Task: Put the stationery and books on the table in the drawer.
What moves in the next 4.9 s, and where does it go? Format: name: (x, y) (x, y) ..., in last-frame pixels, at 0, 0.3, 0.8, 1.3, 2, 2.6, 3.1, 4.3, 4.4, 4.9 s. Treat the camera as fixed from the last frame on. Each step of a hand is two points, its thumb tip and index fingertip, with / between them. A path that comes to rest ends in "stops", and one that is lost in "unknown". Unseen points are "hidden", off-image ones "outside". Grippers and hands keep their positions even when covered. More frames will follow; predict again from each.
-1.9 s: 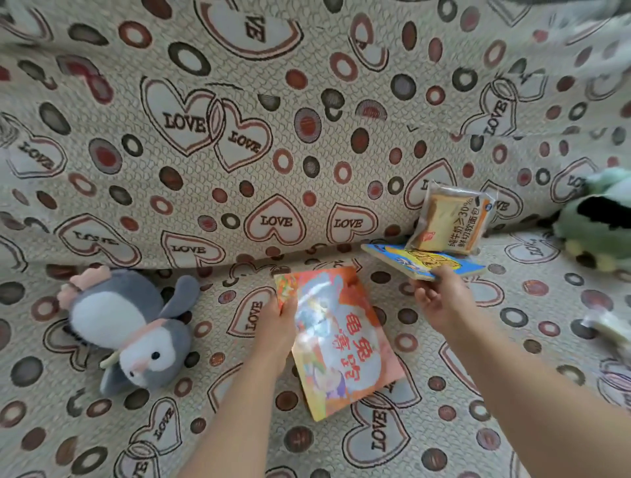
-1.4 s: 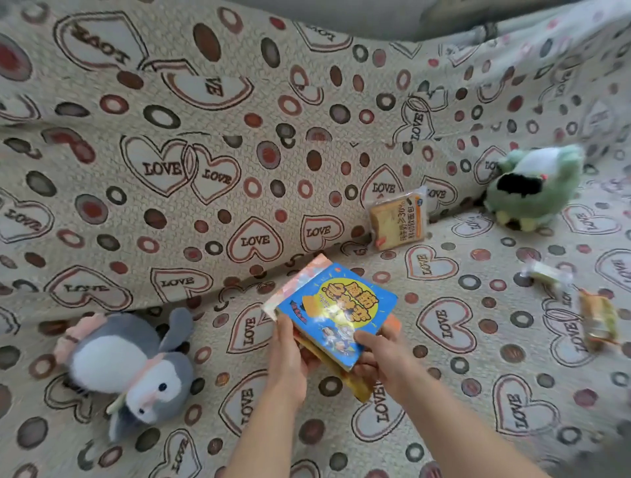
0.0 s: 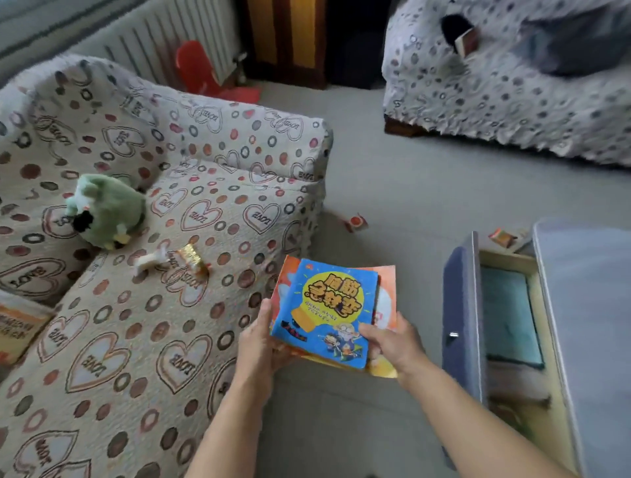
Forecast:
orange picture book: (335, 317) (512, 306) (569, 260) (526, 252) (545, 226) (545, 226) (545, 226) hidden hidden hidden
blue riddle book: (326, 312) (541, 293) (603, 235) (552, 231) (556, 197) (556, 197) (556, 197) hidden hidden hidden
left hand: (276, 297)/(295, 313) (424, 315)/(426, 316) (508, 297)/(500, 292) (489, 270)/(475, 262) (486, 247)/(478, 249) (478, 117)/(479, 121) outside outside outside outside
right hand: (359, 332)/(366, 319) (478, 338)/(482, 330) (515, 316)/(514, 313) (515, 302)/(517, 302) (521, 278)/(524, 279) (574, 148)/(574, 140) outside outside outside outside

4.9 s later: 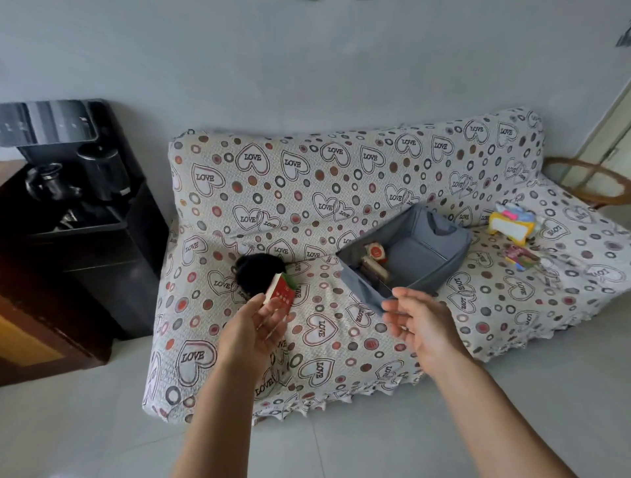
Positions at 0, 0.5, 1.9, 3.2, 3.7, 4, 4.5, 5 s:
red and green dictionary: (281, 293) (281, 293) (335, 257) (482, 218) (483, 242) (482, 254) (484, 247) (468, 244)
pink frog-shaped book: (522, 257) (522, 257) (522, 257) (522, 257) (522, 257) (518, 258) (514, 259) (482, 227)
left hand: (267, 299)/(274, 298) (278, 260)/(282, 260) (335, 240)/(329, 233) (498, 194)/(489, 203) (499, 215)/(486, 226) (495, 228)/(485, 236) (498, 220)/(486, 230) (488, 216)/(480, 223)
right hand: (401, 304)/(393, 291) (329, 252)/(324, 249) (340, 225)/(347, 220) (527, 214)/(524, 215) (528, 247)/(531, 245) unknown

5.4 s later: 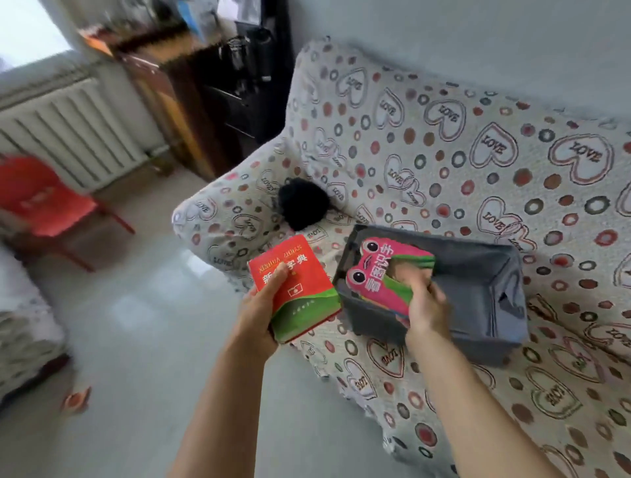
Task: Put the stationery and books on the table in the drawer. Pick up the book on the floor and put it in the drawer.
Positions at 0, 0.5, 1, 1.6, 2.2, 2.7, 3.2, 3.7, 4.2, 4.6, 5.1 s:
red and green dictionary: (295, 289) (57, 313) outside outside outside outside outside outside outside stops
pink frog-shaped book: (388, 274) (185, 241) outside outside outside outside outside outside hidden hidden hidden
left hand: (294, 271)/(294, 279) (24, 295)/(61, 299) outside outside outside outside outside outside outside outside outside
right hand: (416, 268)/(406, 278) (204, 219)/(199, 239) outside outside outside outside outside outside outside outside outside

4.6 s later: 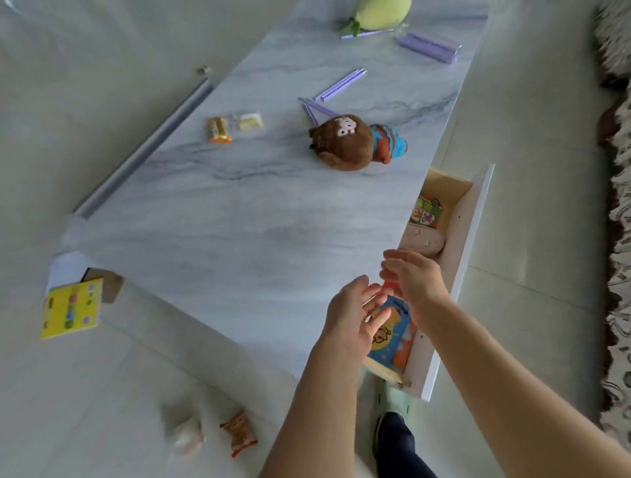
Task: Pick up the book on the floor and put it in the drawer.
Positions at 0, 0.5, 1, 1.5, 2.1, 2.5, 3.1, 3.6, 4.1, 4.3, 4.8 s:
light blue A4 paper pad: (67, 269) (67, 269) (67, 269) (67, 269) (67, 269) (67, 269) (67, 269) (67, 269) (67, 269) (88, 245) (96, 247)
left hand: (372, 280)/(379, 283) (88, 435)/(112, 425) outside outside outside outside outside (3, 195)/(2, 195) (58, 249)/(67, 251) (64, 251)/(75, 257) (66, 247)/(76, 254)
right hand: (390, 265)/(382, 257) (167, 389)/(157, 379) outside outside outside outside outside (21, 203)/(23, 202) (75, 239)/(79, 236) (83, 244)/(88, 241) (88, 247)/(93, 243)

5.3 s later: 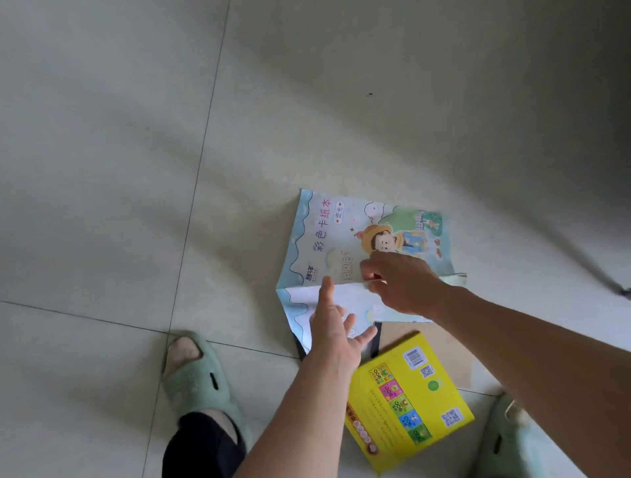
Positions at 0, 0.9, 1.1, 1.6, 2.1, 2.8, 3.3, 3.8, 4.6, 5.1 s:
light blue A4 paper pad: (365, 268) (325, 276) (325, 291) (305, 312) (299, 323) (337, 320) (319, 318) (292, 321) (293, 335) (311, 273)
yellow idiom book: (406, 402) (406, 402) (395, 401) (384, 410) (381, 411) (411, 233) (342, 279) (309, 296) (310, 313) (348, 237)
brown notebook: (432, 350) (432, 350) (432, 350) (432, 350) (432, 350) (432, 350) (432, 350) (432, 350) (448, 307) (514, 127)
left hand: (335, 276)/(345, 297) (296, 274)/(300, 276) (295, 284)/(295, 278) (274, 290)/(275, 282) (270, 300)/(270, 292) (291, 277)/(296, 271) (282, 233)/(297, 248) (275, 277)/(273, 270) (266, 295)/(264, 289) (279, 184)/(272, 165)
right hand: (370, 277)/(371, 281) (423, 358)/(445, 338) (398, 380)/(441, 358) (420, 369)/(434, 363) (387, 372)/(420, 360) (430, 248)/(450, 256) (326, 306)/(315, 304) (412, 336)/(417, 307) (488, 304)/(485, 312) (627, 106)/(594, 123)

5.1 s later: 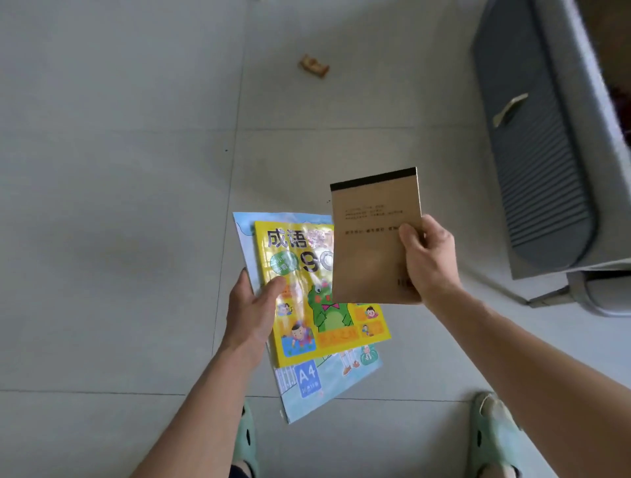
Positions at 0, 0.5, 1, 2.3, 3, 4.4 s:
light blue A4 paper pad: (306, 315) (346, 252) hidden hidden hidden hidden
yellow idiom book: (317, 293) (346, 185) hidden hidden hidden hidden
brown notebook: (377, 237) (501, 65) hidden hidden hidden hidden
left hand: (286, 276)/(282, 269) (257, 156)/(252, 140) unknown
right hand: (407, 228)/(401, 234) (510, 96)/(483, 115) unknown

